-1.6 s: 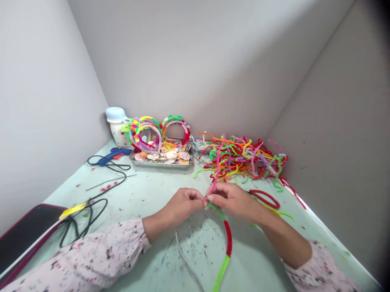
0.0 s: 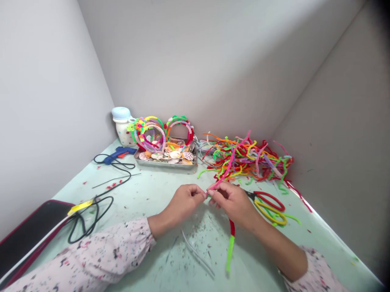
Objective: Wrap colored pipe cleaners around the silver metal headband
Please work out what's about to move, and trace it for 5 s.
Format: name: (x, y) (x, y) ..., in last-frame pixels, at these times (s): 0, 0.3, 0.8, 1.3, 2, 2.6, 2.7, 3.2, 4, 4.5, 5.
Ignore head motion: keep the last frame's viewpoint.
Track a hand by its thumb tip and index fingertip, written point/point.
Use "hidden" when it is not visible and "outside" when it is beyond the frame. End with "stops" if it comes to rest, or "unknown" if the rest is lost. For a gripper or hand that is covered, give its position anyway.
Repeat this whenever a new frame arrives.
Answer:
pink pipe cleaner: (232, 160) (233, 155) (241, 153) (285, 187) (279, 241) (283, 243) (288, 221) (256, 252) (292, 219) (242, 261) (208, 253)
left hand: (207, 195)/(205, 202) (206, 194)/(204, 201) (205, 194)/(204, 200) (204, 198)/(205, 202) (204, 200)/(207, 206) (207, 203)/(209, 209) stops
right hand: (211, 191)/(208, 196) (211, 191)/(209, 197) (211, 195)/(206, 197) (211, 198)/(207, 201) (211, 200)/(209, 201) (212, 201)/(211, 204) (212, 202)/(211, 204) (212, 203)/(212, 206) (212, 204)/(212, 206) (210, 204)/(211, 207) (208, 204)/(210, 207)

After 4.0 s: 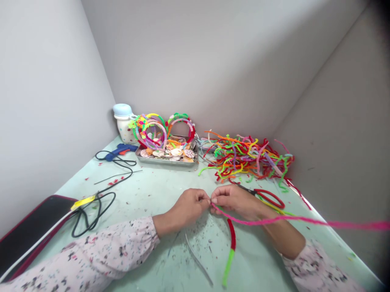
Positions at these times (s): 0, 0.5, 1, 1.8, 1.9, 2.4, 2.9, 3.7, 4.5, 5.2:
silver headband partly wrapped in red and green: (230, 222) (229, 222) (229, 220) (229, 219) (229, 219) (231, 222) (233, 227) (230, 225) (229, 231) (223, 209)
pink pipe cleaner: (292, 218) (243, 257) (209, 249) (204, 249) (203, 249) (203, 250) (202, 251) (200, 247) (200, 246) (216, 234)
left hand: (209, 202)/(211, 208) (208, 203)/(209, 209) (207, 202)/(208, 208) (210, 204)/(208, 208) (210, 204)/(208, 208) (208, 202)/(208, 205) (207, 203)/(209, 206) (207, 201)/(206, 204) (205, 203)/(206, 206) (214, 195)/(211, 187)
right hand: (213, 202)/(213, 204) (212, 201)/(213, 205) (210, 202)/(211, 204) (212, 201)/(212, 205) (212, 200)/(212, 205) (215, 200)/(214, 205) (215, 200)/(215, 205) (213, 199)/(212, 204) (212, 202)/(212, 206) (216, 186)/(215, 192)

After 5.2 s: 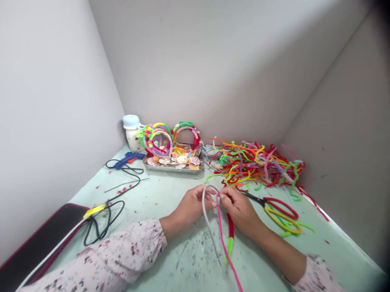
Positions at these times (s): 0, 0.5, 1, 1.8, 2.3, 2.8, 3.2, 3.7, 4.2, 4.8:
silver headband partly wrapped in red and green: (230, 218) (231, 217) (222, 215) (210, 217) (210, 217) (211, 217) (216, 219) (223, 220) (232, 223) (244, 231)
pink pipe cleaner: (224, 245) (204, 245) (193, 240) (157, 192) (158, 192) (159, 191) (163, 187) (165, 185) (168, 182) (171, 186)
left hand: (220, 203)/(217, 195) (213, 208)/(219, 205) (220, 204)/(214, 195) (209, 195)/(209, 197) (210, 195)/(210, 197) (211, 196)/(211, 198) (212, 197)/(211, 199) (212, 200)/(213, 202) (215, 200)/(213, 201) (221, 209)/(219, 207)
right hand: (222, 194)/(221, 200) (223, 191)/(222, 197) (218, 193)/(216, 199) (213, 197)/(209, 199) (213, 198)/(211, 199) (214, 196)/(214, 200) (215, 195)/(215, 201) (216, 197)/(216, 201) (218, 199)/(218, 202) (221, 210)/(219, 210)

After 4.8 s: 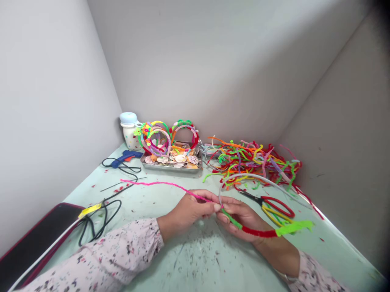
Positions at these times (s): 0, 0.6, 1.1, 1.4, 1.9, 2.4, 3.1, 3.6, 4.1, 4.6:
silver headband partly wrapped in red and green: (243, 229) (238, 226) (237, 226) (237, 228) (238, 229) (243, 235) (235, 221) (221, 216) (222, 218) (234, 227)
pink pipe cleaner: (170, 184) (175, 178) (175, 181) (176, 180) (178, 181) (179, 179) (197, 175) (225, 163) (215, 161) (209, 167)
left hand: (221, 208)/(219, 205) (217, 205)/(214, 204) (217, 205)/(216, 203) (217, 208)/(217, 207) (218, 210)/(217, 210) (221, 217)/(220, 218) (216, 198)/(215, 195) (213, 197)/(212, 194) (210, 194)/(209, 196) (203, 186)/(207, 192)
right hand: (221, 208)/(219, 209) (219, 204)/(216, 209) (219, 209)/(220, 210) (219, 211)/(220, 213) (220, 213)/(219, 216) (225, 221)/(221, 224) (221, 202)/(221, 204) (213, 198)/(213, 197) (212, 200)/(210, 197) (217, 200)/(216, 199)

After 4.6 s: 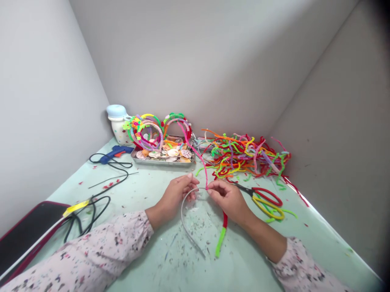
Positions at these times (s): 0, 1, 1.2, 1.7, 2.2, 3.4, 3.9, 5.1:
pink pipe cleaner: (201, 159) (182, 163) (181, 164) (178, 166) (169, 166) (164, 173) (168, 236) (192, 254)
left hand: (194, 177)/(199, 184) (200, 194)/(202, 196) (200, 194)/(202, 196) (199, 194)/(202, 197) (197, 197)/(202, 199) (202, 196)/(199, 201) (205, 196)/(198, 204) (202, 203)/(199, 204)
right hand: (209, 190)/(208, 190) (205, 195)/(204, 195) (205, 195)/(205, 195) (204, 195)/(203, 196) (205, 197)/(203, 199) (206, 201)/(203, 202) (206, 201)/(203, 202) (206, 203)/(203, 205)

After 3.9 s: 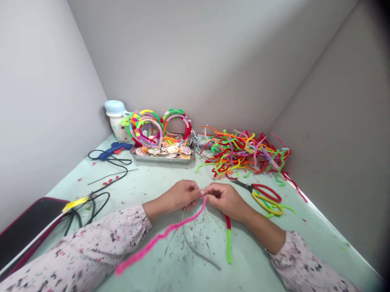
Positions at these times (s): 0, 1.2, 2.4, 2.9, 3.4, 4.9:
pink pipe cleaner: (168, 231) (192, 249) (198, 249) (196, 249) stops
left hand: (205, 192)/(198, 200) (202, 199)/(199, 200) (197, 200)/(198, 200) stops

